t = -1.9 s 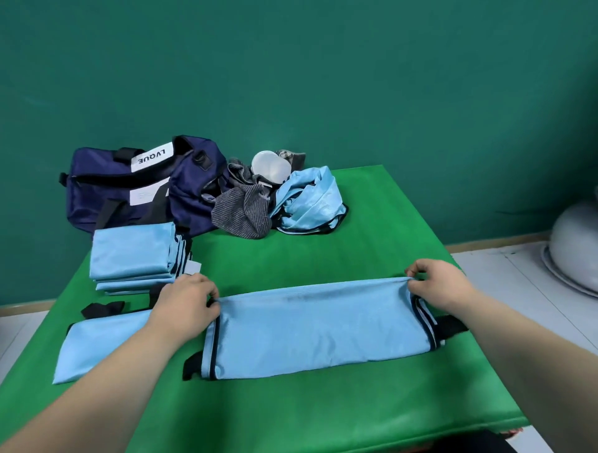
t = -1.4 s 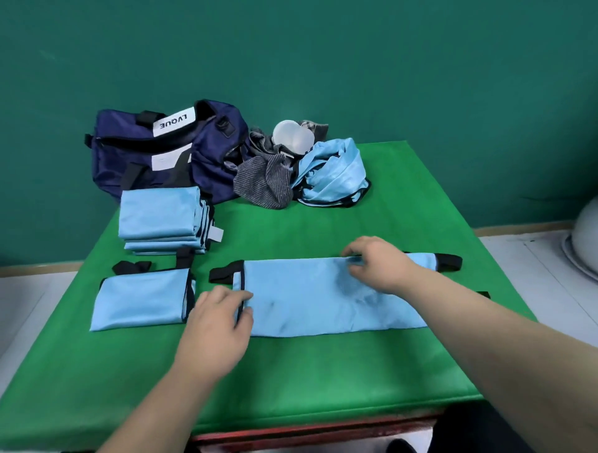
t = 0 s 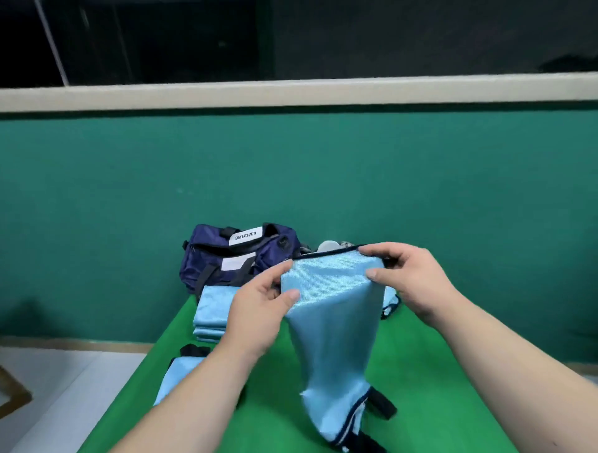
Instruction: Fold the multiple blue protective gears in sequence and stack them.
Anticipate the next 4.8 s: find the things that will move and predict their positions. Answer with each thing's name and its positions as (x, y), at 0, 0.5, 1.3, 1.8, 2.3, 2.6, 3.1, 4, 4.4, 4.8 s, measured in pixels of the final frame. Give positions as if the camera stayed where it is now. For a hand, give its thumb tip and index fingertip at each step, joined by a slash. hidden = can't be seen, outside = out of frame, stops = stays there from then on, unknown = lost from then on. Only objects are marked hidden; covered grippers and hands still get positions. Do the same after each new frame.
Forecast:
light blue vest with black trim: (334, 336) (386, 373) (351, 381) (344, 422) (343, 422) (342, 420) (341, 418) (342, 415) (349, 420) (350, 418)
left hand: (302, 295)/(297, 267) (334, 282)/(337, 236) (328, 426)/(340, 370) outside/(323, 435) outside/(327, 451) outside (292, 427)/(292, 407) (294, 356)/(287, 346) (351, 363)/(356, 348) (344, 364)/(350, 354)
right hand: (362, 275)/(358, 251) (425, 281)/(421, 243) (419, 424)/(404, 391) outside/(387, 442) outside/(387, 446) outside (380, 399)/(378, 393) (377, 388)/(375, 390) stops

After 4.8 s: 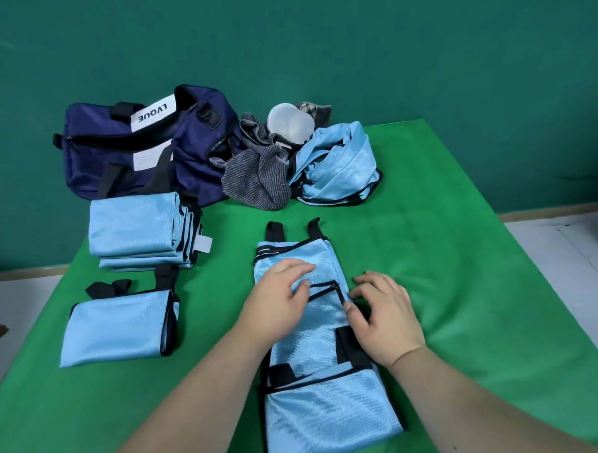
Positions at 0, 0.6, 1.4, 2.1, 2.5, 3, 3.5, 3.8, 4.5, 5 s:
light blue vest with black trim: (316, 344) (307, 340) (308, 336) (308, 337) (312, 347) (311, 350) (307, 357) (308, 355) (306, 310) (309, 296)
left hand: (305, 278)/(314, 263) (255, 260)/(266, 254) (269, 242)/(273, 236) (263, 246)/(269, 235) (254, 362)/(262, 340) (280, 416)/(289, 384) (284, 422)/(296, 404) (273, 387)/(278, 369) (263, 287)/(267, 265) (264, 264)/(272, 241)
right hand: (348, 303)/(351, 299) (331, 312)/(327, 270) (331, 310)/(329, 277) (331, 306)/(333, 269) (347, 299)/(349, 270) (359, 386)/(355, 351) (363, 380)/(360, 375) (364, 362)/(381, 364) (336, 263)/(332, 259) (330, 242)/(322, 239)

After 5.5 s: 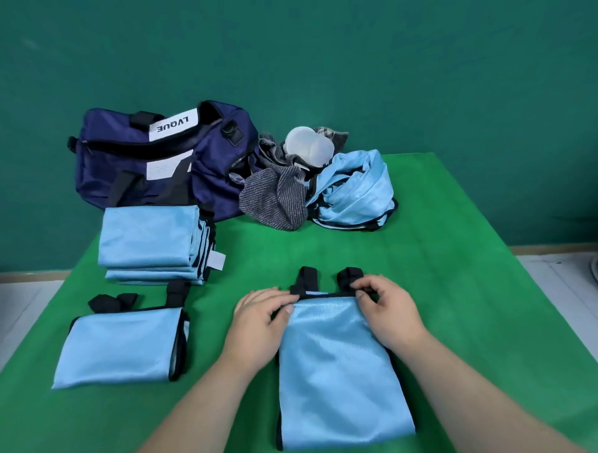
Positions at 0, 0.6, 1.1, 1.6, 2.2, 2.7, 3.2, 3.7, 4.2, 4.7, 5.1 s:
light blue vest with black trim: (336, 369) outside outside outside outside (356, 451) outside outside outside outside outside
left hand: (291, 305)/(299, 295) (304, 375)/(308, 350) (310, 366)/(314, 339) (302, 353)/(309, 334) (299, 352)/(303, 332) (319, 420)/(324, 366) outside/(340, 412) outside outside outside outside
right hand: (358, 292)/(351, 288) (338, 408)/(336, 361) (325, 419)/(329, 352) (317, 419)/(326, 351) (313, 449)/(328, 359) (362, 441)/(370, 364) (374, 428)/(369, 367) outside outside outside outside

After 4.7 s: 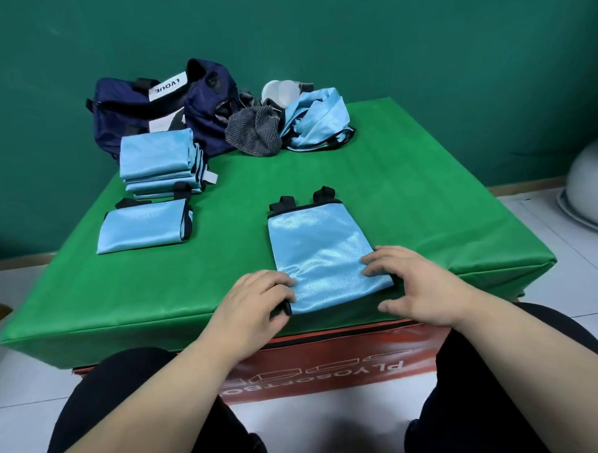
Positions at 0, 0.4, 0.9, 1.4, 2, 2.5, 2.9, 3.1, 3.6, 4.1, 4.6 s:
light blue vest with black trim: (322, 254) (317, 245) (314, 246) (314, 244) (316, 237) (312, 240) (313, 242) (315, 242) (305, 239) (213, 268) (150, 217)
left hand: (288, 314)/(292, 299) (281, 286)/(284, 278) (296, 267)/(273, 237) (275, 233)/(259, 205) (315, 247)/(304, 219) (287, 240)/(284, 215) (282, 240)/(281, 221) (283, 242)/(279, 221) (267, 247)/(265, 214) (162, 287)/(153, 247) (104, 227)/(104, 197)
right hand: (379, 309)/(361, 277) (372, 277)/(372, 270) (349, 221)/(357, 228) (334, 208)/(343, 207) (335, 202)/(337, 194) (329, 228)/(324, 208) (337, 224)/(331, 210) (340, 227)/(333, 209) (334, 236)/(329, 204) (245, 267)/(231, 244) (177, 214)/(163, 195)

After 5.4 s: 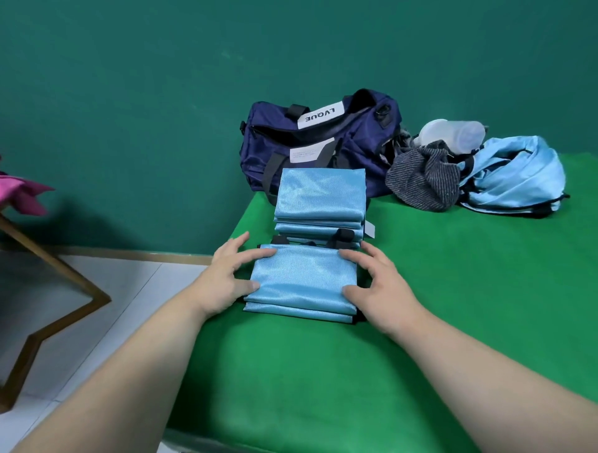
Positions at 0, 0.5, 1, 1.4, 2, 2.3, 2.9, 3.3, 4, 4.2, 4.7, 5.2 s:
light blue vest with black trim: (304, 278) (343, 300) stops
light blue vest with black trim: (517, 176) (517, 176) (517, 176) (517, 176) (517, 174) (552, 204) outside (573, 242) outside outside outside outside
left hand: (260, 286)/(277, 247) (305, 272)/(311, 240) (484, 275)/(478, 249) (509, 246)/(512, 228) (508, 246)/(512, 236) (521, 258)/(531, 243) (574, 293)/(556, 282) (538, 264)/(530, 259) (565, 312)/(549, 305) (595, 363)/(570, 344) outside outside
right hand: (345, 288)/(336, 252) (360, 278)/(355, 241) (516, 247)/(509, 226) (558, 217)/(553, 191) (547, 207)/(548, 205) outside outside (563, 192)/(583, 168) outside outside outside outside

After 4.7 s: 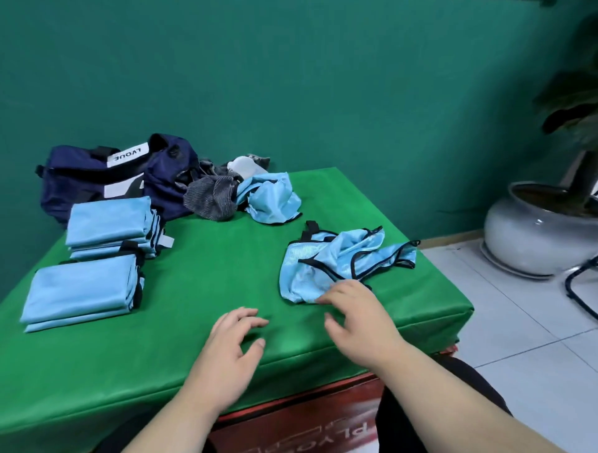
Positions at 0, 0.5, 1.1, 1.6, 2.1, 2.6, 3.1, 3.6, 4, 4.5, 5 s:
light blue vest with black trim: (341, 260) (348, 261) (360, 268) (351, 277) (309, 292) (222, 300) (212, 324) (293, 286) (283, 228) (245, 135) (221, 41)
left hand: (263, 342)/(269, 329) (301, 343)/(306, 325) (320, 315)/(316, 314) (298, 297)/(297, 299) (273, 213)/(277, 210) (141, 84)/(156, 99) (166, 42)/(162, 82) (102, 175)/(86, 188) outside outside outside
right hand: (327, 316)/(316, 303) (348, 313)/(340, 301) (344, 322)/(336, 313) (321, 307)/(321, 306) (321, 196)/(311, 198) (243, 30)/(262, 40) (250, 56)/(266, 61) (480, 12)/outside outside outside outside

